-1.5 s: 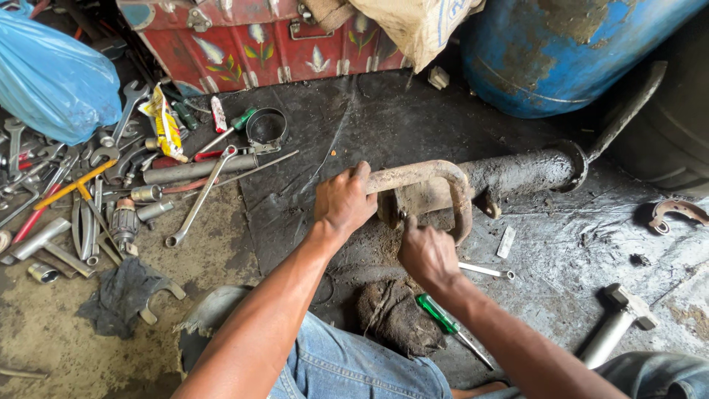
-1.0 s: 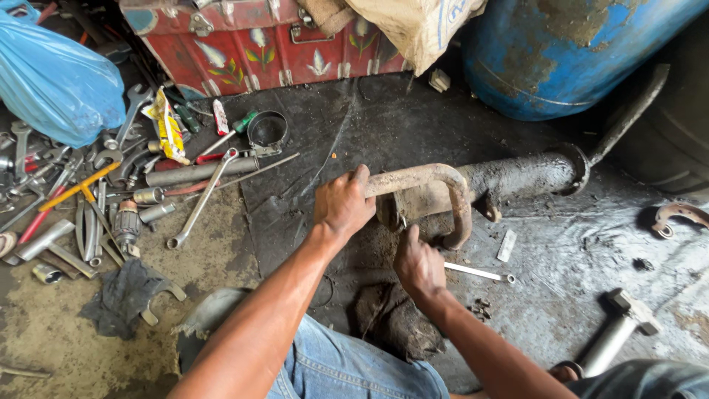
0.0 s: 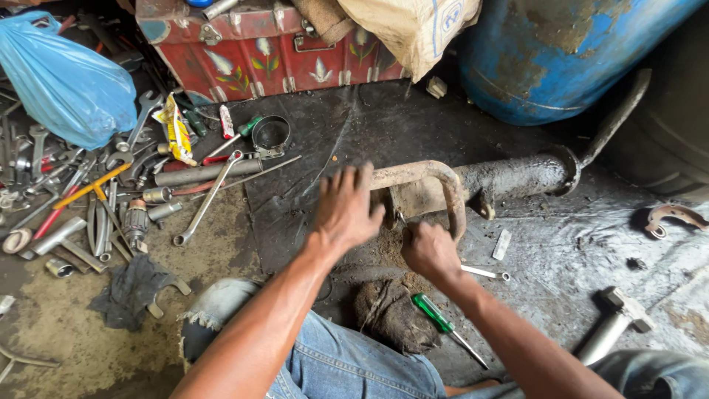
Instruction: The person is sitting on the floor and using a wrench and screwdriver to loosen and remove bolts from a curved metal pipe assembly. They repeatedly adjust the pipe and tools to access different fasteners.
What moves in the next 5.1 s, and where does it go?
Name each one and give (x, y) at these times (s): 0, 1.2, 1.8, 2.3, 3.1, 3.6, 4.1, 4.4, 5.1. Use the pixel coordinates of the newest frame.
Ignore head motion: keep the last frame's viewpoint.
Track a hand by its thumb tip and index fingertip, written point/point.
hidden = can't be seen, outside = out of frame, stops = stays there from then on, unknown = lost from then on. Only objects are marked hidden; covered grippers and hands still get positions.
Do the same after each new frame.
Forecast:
short silver wrench: (403, 221) (402, 205) (393, 224) (397, 222) (404, 220) (424, 233) (408, 210) (407, 219) (402, 215)
left hand: (378, 210)/(362, 161) (366, 207)/(367, 162) stops
right hand: (411, 231)/(409, 241) (409, 231)/(415, 230) (396, 246)/(401, 256) (432, 223)/(431, 227) (411, 239)/(415, 243) (433, 252)/(433, 254) (425, 206)/(428, 217) (414, 234)/(418, 243) (412, 238)/(419, 242)

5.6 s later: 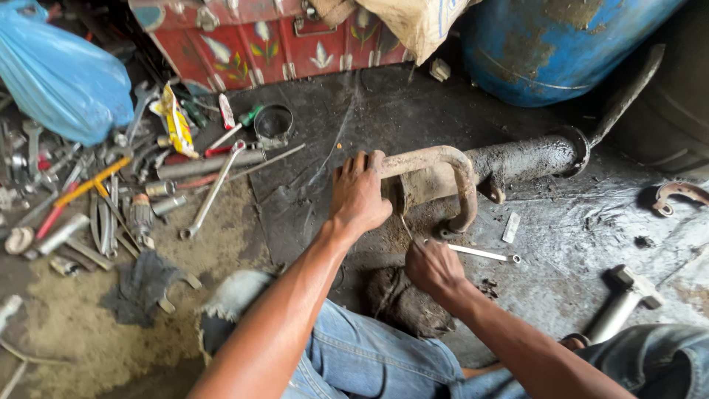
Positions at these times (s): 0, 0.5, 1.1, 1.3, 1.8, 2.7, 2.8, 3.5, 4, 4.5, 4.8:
short silver wrench: (407, 229) (401, 207) (405, 232) (384, 231) (393, 209) (391, 216) (391, 217) (392, 215) (397, 215) stops
long silver ring wrench: (477, 253) (477, 253) (477, 253) (477, 253) (468, 242) (469, 238) (455, 228) (448, 215) (423, 214) (458, 206) (479, 217)
left hand: (376, 203)/(376, 156) (377, 204)/(375, 156) (421, 236)/(408, 234) (387, 241)/(393, 237) (397, 213)/(398, 215) (396, 225)/(395, 218) (396, 227)/(396, 225) (395, 223)/(396, 225) (399, 220)/(403, 231) (404, 220)/(402, 220) (399, 225)/(395, 212)
right hand: (412, 246)/(418, 253) (410, 231)/(412, 239) (426, 269)/(425, 265) (453, 272)/(444, 261) (458, 255)/(451, 240) (419, 231)/(415, 240) (419, 234)/(410, 242) (419, 228)/(423, 238) (417, 247)/(419, 243) (431, 222)/(428, 210) (428, 218)/(426, 220)

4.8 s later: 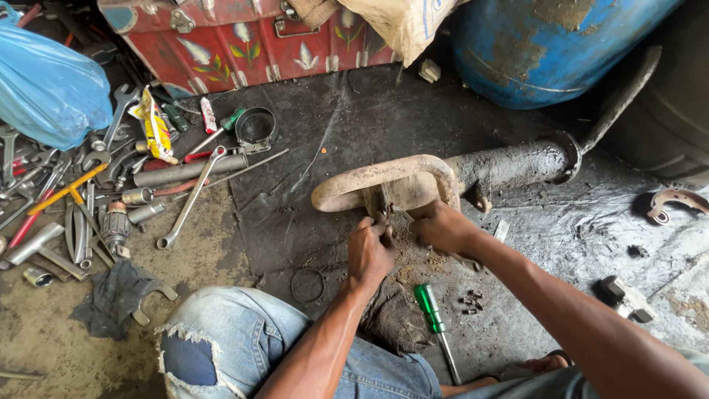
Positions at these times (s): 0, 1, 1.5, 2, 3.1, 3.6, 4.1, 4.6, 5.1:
short silver wrench: (385, 221) (395, 236) (368, 226) (375, 223) (385, 225) (384, 226) (384, 220) (382, 226) (388, 221)
long silver ring wrench: (445, 241) (437, 248) (434, 251) (439, 246) (424, 210) (425, 217) (417, 244) (416, 246) (430, 209)
left hand: (385, 234)/(381, 221) (401, 216)/(403, 211) (366, 241)/(366, 219) (379, 240)/(377, 218) (387, 246)/(385, 225) (390, 241)/(394, 236) (387, 235)/(387, 247) (390, 232)/(394, 237) (389, 234)/(390, 233)
right hand: (413, 228)/(412, 229) (391, 255)/(398, 242) (413, 234)/(414, 225) (419, 225)/(409, 229) (411, 200)/(401, 205) (409, 200)/(398, 210) (406, 229)/(401, 214) (407, 238)/(403, 213) (408, 208)/(408, 216)

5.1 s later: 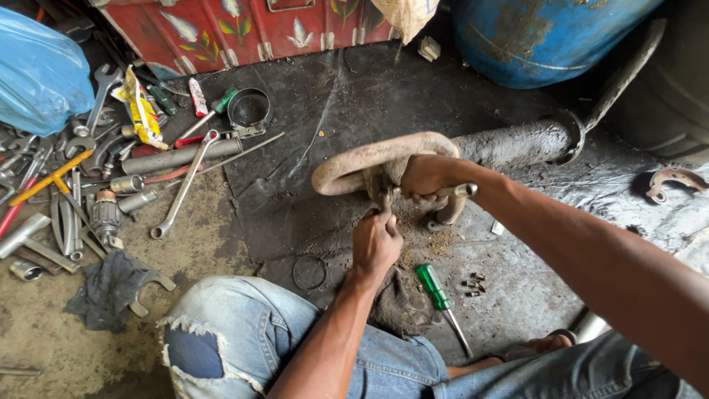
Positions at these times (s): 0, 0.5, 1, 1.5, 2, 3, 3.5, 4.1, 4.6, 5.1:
long silver ring wrench: (434, 192) (407, 238) (434, 220) (447, 193) (436, 195) (451, 230) (442, 211) (414, 229) (445, 206) (434, 218)
left hand: (388, 218)/(389, 216) (392, 215)/(393, 231) (389, 222)/(393, 221) (389, 223)/(391, 224) (388, 221)/(390, 227) (387, 227)/(390, 225) (391, 228)/(391, 231) (385, 215)/(379, 207) (392, 217)/(394, 221) (394, 215)/(397, 221)
right hand: (409, 191)/(408, 199) (389, 235)/(408, 209) (424, 215)/(414, 208) (410, 192)/(414, 202) (404, 188)/(410, 203) (416, 213)/(413, 219) (411, 203)/(414, 214) (411, 233)/(406, 218) (406, 207)/(413, 217) (413, 217)/(412, 221)

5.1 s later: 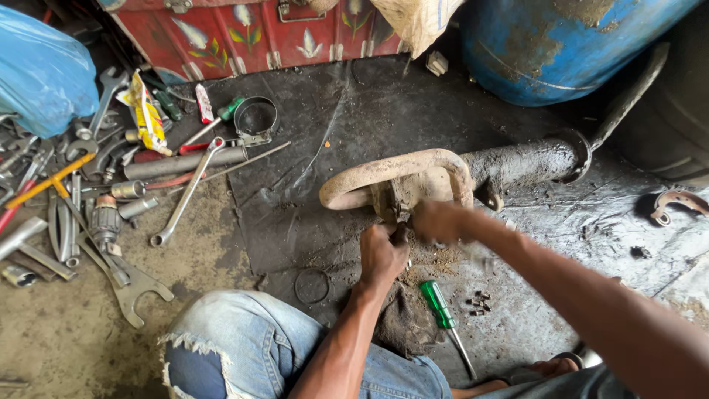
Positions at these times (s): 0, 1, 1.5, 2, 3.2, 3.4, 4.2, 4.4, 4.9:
long silver ring wrench: (441, 231) (461, 218) (445, 253) (430, 260) (458, 222) (453, 209) (426, 258) (413, 261) (459, 235)
left hand: (401, 227)/(404, 233) (408, 227)/(409, 229) (406, 217)/(408, 216) stops
right hand: (420, 229)/(418, 233) (423, 224)/(424, 229) (419, 231)/(416, 237) (424, 237)/(421, 229) (417, 214)/(423, 223) (418, 213)/(420, 220) (413, 243)/(419, 223) (392, 246)/(413, 230) (426, 221)/(420, 228)

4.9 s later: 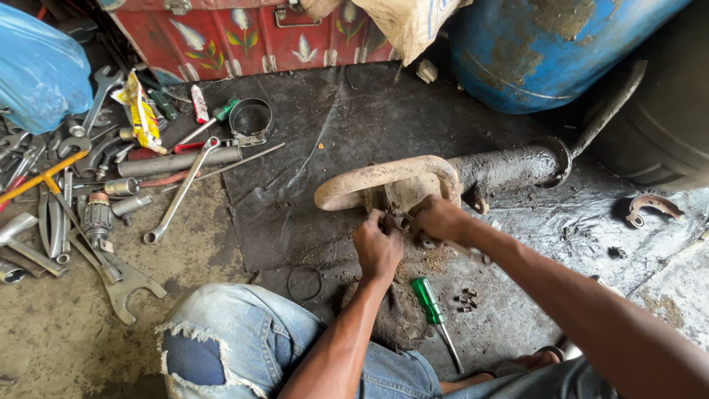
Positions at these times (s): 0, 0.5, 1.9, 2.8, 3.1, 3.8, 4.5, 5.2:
long silver ring wrench: (445, 236) (443, 225) (439, 199) (406, 257) (414, 252) (443, 213) (430, 251) (442, 210)
left hand: (390, 225)/(393, 218) (390, 217)/(394, 214) (391, 216)/(392, 218) (391, 209)/(385, 214) (390, 216)/(379, 213) (390, 226)/(391, 218) (390, 218)/(394, 218) (387, 223)/(383, 216)
right hand: (413, 223)/(408, 230) (407, 216)/(408, 228) (405, 203)/(404, 215) (395, 244)/(406, 223) (401, 240)/(411, 225) (412, 213)/(411, 223) (415, 237)/(401, 226) (410, 211)/(405, 221)

